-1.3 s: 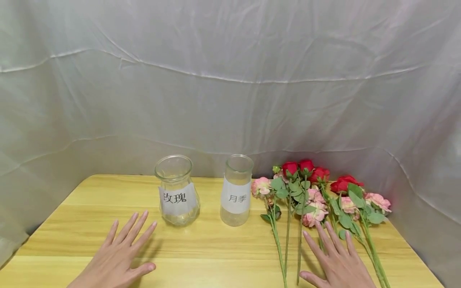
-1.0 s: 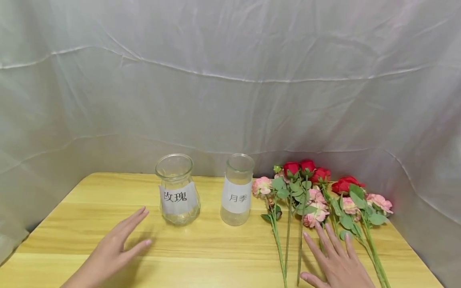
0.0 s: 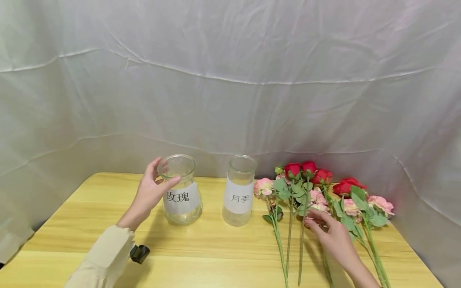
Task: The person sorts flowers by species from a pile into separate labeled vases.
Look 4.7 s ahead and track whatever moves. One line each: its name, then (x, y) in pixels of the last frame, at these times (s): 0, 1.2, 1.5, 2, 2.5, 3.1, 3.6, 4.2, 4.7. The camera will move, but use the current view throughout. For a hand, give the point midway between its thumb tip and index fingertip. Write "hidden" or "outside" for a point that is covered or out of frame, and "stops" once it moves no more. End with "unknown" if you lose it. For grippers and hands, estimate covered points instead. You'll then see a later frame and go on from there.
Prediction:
red rosebud with sparse leaves: (304, 213) (304, 213) (305, 207) (314, 192) (325, 187) (320, 179) (314, 171) (309, 135) (294, 122)
right hand: (308, 215) (306, 217) (304, 216) (306, 208) (310, 198) (296, 187) (289, 177) (272, 145) (259, 135)

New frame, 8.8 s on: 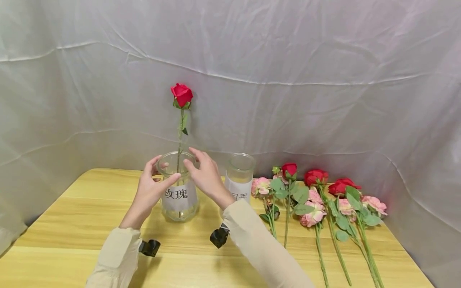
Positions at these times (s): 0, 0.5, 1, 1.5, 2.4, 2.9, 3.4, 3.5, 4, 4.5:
red rosebud with dark leaves: (287, 210) (287, 210) (287, 210) (287, 210) (287, 210) (287, 209) (288, 208) (289, 206) (310, 191) (322, 183)
right hand: (189, 153) (191, 147) (234, 163) (281, 188) (290, 221) (288, 223) (288, 224) (288, 224) (301, 211) (306, 196)

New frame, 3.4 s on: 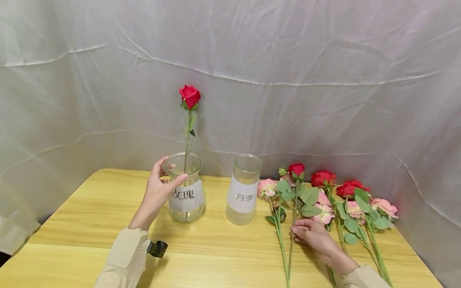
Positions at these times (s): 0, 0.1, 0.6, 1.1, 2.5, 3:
red rosebud with dark leaves: (295, 210) (296, 208) (318, 192) (331, 184) (312, 136) (296, 114)
right hand: (295, 227) (295, 226) (308, 213) (313, 197) (282, 153) (264, 135)

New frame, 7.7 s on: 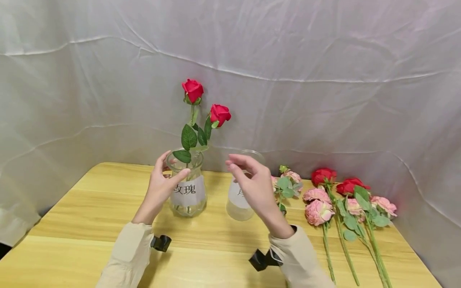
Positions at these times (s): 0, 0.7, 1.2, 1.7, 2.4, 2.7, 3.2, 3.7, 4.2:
large red rose with light leaves: (337, 216) (337, 216) (337, 216) (337, 216) (337, 216) (337, 216) (337, 216) (339, 210) (341, 204)
right hand: (230, 161) (298, 173) (338, 191) (343, 206) (344, 219) (343, 226) (339, 229) unknown

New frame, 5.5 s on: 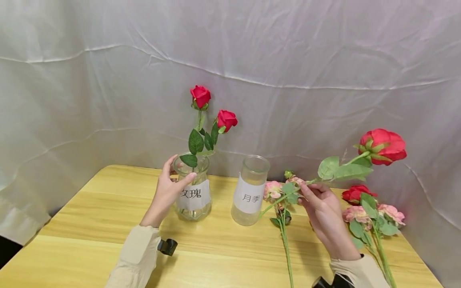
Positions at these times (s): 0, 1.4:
large red rose with light leaves: (332, 174) (285, 115)
right hand: (307, 186) (254, 134)

